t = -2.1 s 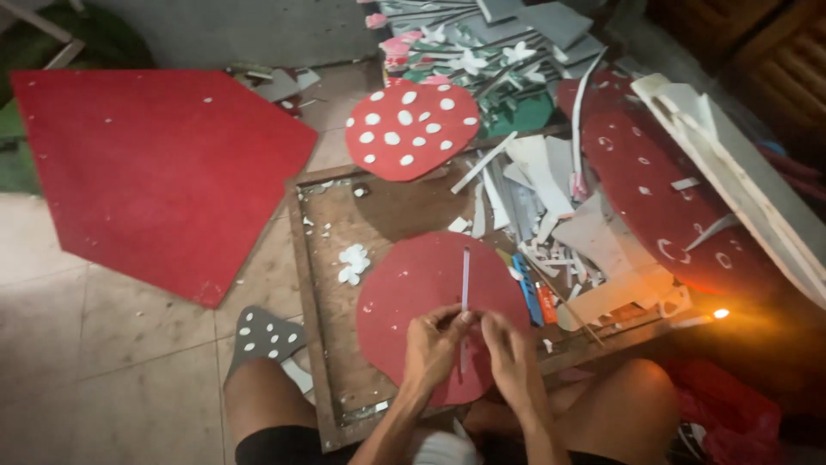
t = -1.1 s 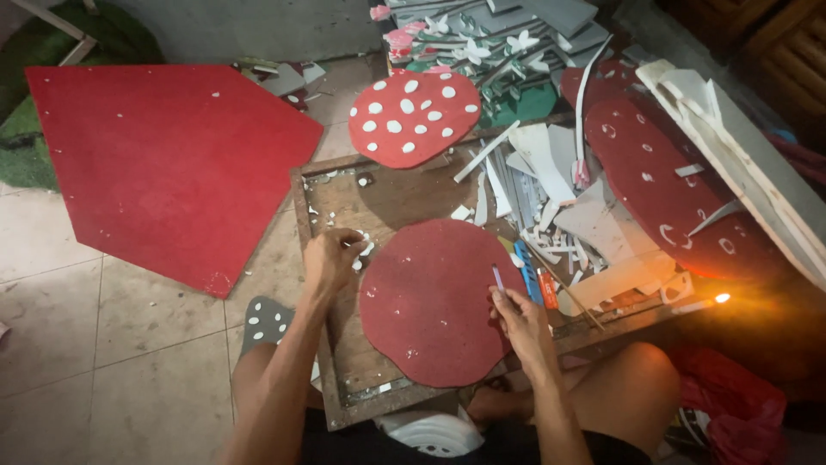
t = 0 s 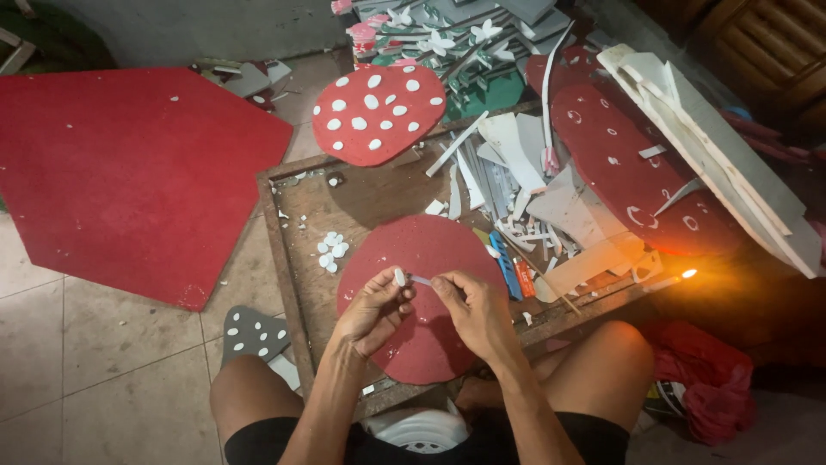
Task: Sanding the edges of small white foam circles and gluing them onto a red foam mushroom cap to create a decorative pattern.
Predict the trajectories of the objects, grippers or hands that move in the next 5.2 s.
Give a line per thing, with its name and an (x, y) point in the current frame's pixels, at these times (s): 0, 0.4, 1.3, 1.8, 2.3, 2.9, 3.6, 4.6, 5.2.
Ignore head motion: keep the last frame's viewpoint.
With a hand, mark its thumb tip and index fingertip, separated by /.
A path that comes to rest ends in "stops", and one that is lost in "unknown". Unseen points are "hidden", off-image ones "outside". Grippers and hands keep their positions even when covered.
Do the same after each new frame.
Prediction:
translucent glue stick: (430, 283) (429, 280) (435, 275) (440, 283) (464, 289) (461, 310) (514, 290) (493, 302) (479, 307)
small white foam circle: (400, 278) (403, 275) (409, 273) (407, 269) (396, 272) (378, 257) (375, 253) (385, 259) (381, 260)
left hand: (400, 279)/(402, 271) (404, 279)/(407, 269) (408, 276)/(410, 268) (401, 269)/(405, 265) (387, 276)/(381, 269) (371, 262)/(363, 255) (368, 258)/(364, 249) (400, 282)/(382, 261) (335, 252)/(330, 248)
right hand: (437, 281)/(431, 288) (441, 280)/(434, 289) (433, 279)/(435, 277) (445, 285)/(438, 284) (434, 277)/(439, 252) (439, 299)/(445, 280) (507, 271)/(514, 252) (483, 281)/(491, 259) (465, 288)/(471, 268)

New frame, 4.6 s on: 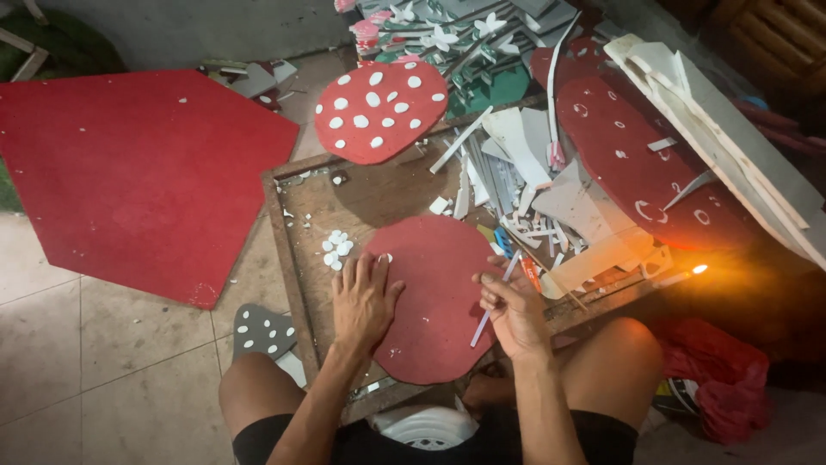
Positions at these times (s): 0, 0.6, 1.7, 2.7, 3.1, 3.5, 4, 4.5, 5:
translucent glue stick: (496, 300) (482, 305) (421, 283) (432, 278) (452, 273) (473, 299) (476, 302) (499, 337) (504, 349)
plain round red foam mushroom cap: (431, 298) (431, 298) (431, 298) (431, 298) (431, 298) (431, 298) (431, 298) (431, 298) (415, 290)
small white foam circle: hidden hidden hidden hidden (335, 273) (347, 294) (348, 295) (334, 292) (315, 287)
left hand: (402, 281)/(384, 260) (338, 253)/(333, 249) (380, 277)/(395, 289) (380, 278)/(380, 280) (353, 280)/(349, 277) (341, 301)/(345, 296) (343, 298)/(342, 293) (369, 318)/(352, 290) (342, 290)/(331, 263)
right hand: (485, 279)/(493, 257) (467, 286)/(473, 266) (428, 280)/(428, 282) (399, 295)/(401, 267) (420, 273)/(418, 270) (449, 278)/(445, 280) (450, 280)/(446, 279) (477, 300)/(462, 309) (483, 323)/(473, 337)

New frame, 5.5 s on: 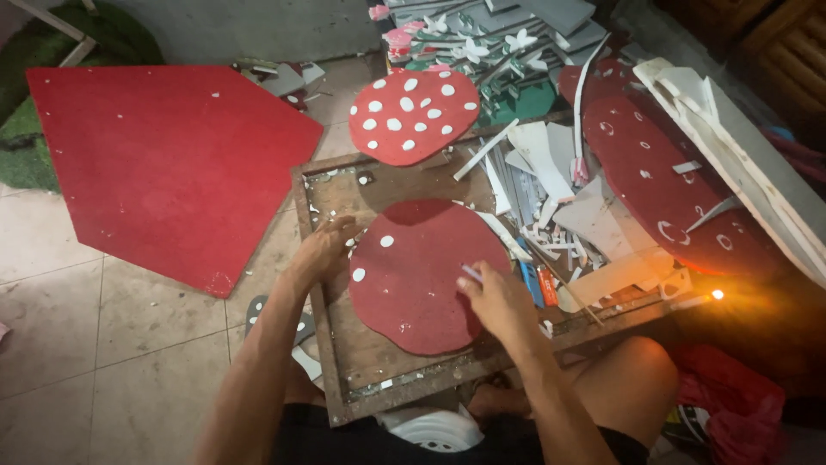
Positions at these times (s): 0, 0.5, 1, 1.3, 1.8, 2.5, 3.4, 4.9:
translucent glue stick: (476, 276) (494, 311) (552, 301) (525, 289) (496, 258) (530, 288) (478, 298) (770, 348)
plain round red foam mushroom cap: (431, 276) (432, 277) (468, 256) (454, 263) (456, 268) (450, 271) stops
left hand: (346, 254)/(364, 232) (356, 254)/(368, 243) (368, 257)/(377, 246) (352, 254)/(351, 251) (338, 242)/(340, 236) (344, 253)/(341, 244) (447, 296)/(444, 282) (432, 281)/(433, 269)
right hand: (464, 288)/(474, 280) (475, 304)/(503, 293) (527, 275)/(548, 265) (507, 288)/(519, 287) (487, 267)/(483, 265) (508, 290)/(517, 292) (448, 286)/(449, 284) (740, 314)/(747, 317)

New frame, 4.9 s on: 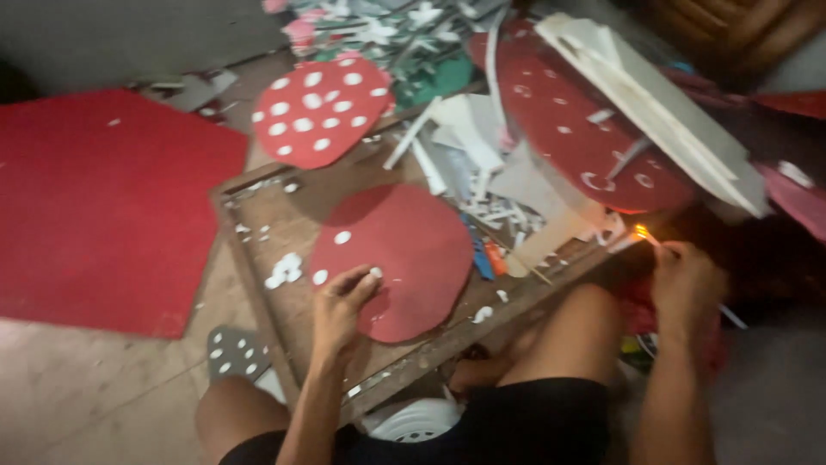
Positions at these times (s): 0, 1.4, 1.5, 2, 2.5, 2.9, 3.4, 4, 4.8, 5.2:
translucent glue stick: (690, 278) (426, 284) (423, 285) (423, 282) (447, 297) (422, 315) (472, 304) (487, 310) (487, 314) (502, 316)
small white foam circle: (376, 273) (399, 283) (398, 283) (401, 283) (388, 274) (393, 273) (342, 210) (354, 206) (368, 200) (364, 198)
left hand: (371, 281)/(371, 268) (389, 288)/(392, 276) (390, 288)/(393, 277) (394, 287)/(397, 276) (378, 282)/(380, 269) (386, 286)/(386, 267) (343, 219)/(341, 210) (359, 208)/(364, 200) (365, 208)/(367, 202) (276, 228)/(280, 219)
right hand: (662, 252)/(668, 253) (437, 282)/(431, 286) (434, 283)/(430, 288) (428, 284)/(425, 285) (432, 308)/(423, 285) (407, 321)/(398, 274) (442, 313)/(434, 305) (458, 319)/(452, 304) (461, 318)/(454, 305) (485, 308)/(479, 303)

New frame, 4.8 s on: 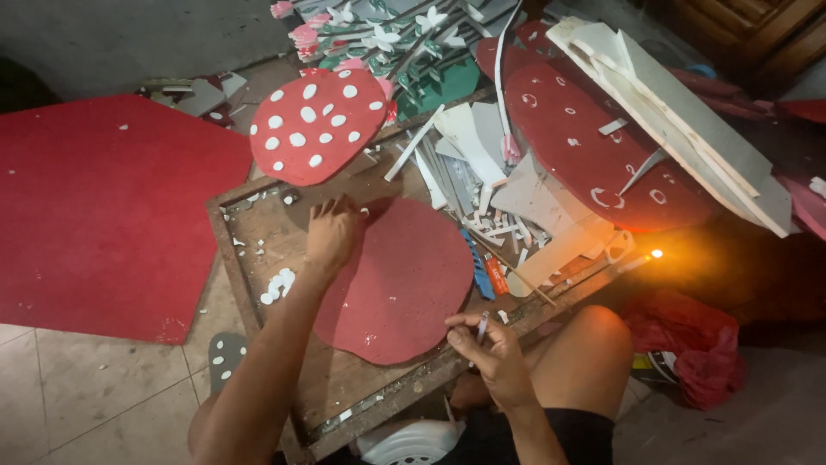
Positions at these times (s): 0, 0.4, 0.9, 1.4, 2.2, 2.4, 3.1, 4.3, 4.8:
translucent glue stick: (480, 336) (497, 336) (488, 330) (682, 261) (700, 290) (700, 292) (697, 293) (421, 324) (418, 319)
small white foam circle: hidden hidden hidden hidden (377, 296) (380, 296) (383, 296) (395, 324) (390, 322)
left hand: (358, 221)/(361, 215) (267, 243)/(272, 234) (279, 288)/(271, 284) (270, 276)/(266, 272) (369, 301)/(368, 297) (371, 301)/(371, 296) (374, 305)/(374, 300) (380, 329)/(388, 329) (384, 339)/(385, 327)
right hand: (453, 340)/(446, 325) (479, 328)/(474, 322) (466, 329)/(470, 317) (689, 271)/(685, 279) (678, 273)/(679, 270) (677, 274)/(679, 272) (679, 271)/(683, 276) (429, 328)/(431, 323) (426, 328)/(427, 314)

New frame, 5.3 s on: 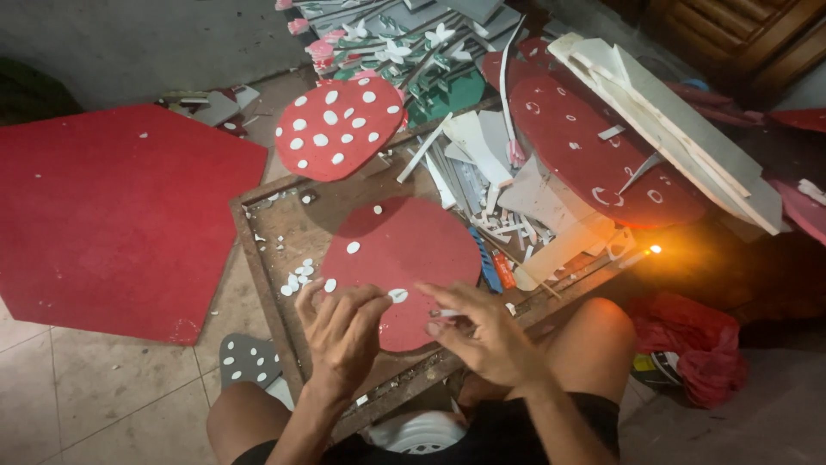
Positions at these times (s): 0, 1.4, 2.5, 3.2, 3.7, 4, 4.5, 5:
translucent glue stick: (452, 314) (439, 322) (429, 318) (435, 313) (515, 321) (532, 318) (712, 295) (673, 265)
small white foam circle: (398, 296) (370, 322) (376, 324) (378, 325) (380, 318) stops
small white foam circle: hidden hidden hidden hidden hidden hidden (281, 258) (352, 265)
left hand: (378, 294)/(386, 298) (357, 322)/(363, 320) (365, 323)/(363, 324) (377, 322)/(359, 320) (273, 280)/(271, 280) (290, 288)/(275, 292) (296, 269)/(289, 257) (349, 271)/(343, 265)
right hand: (432, 326)/(418, 281) (423, 322)/(426, 350) (416, 320)/(414, 346) (409, 317)/(422, 329) (488, 301)/(486, 312) (504, 304)/(506, 298) (692, 269)/(694, 269) (673, 266)/(675, 269)

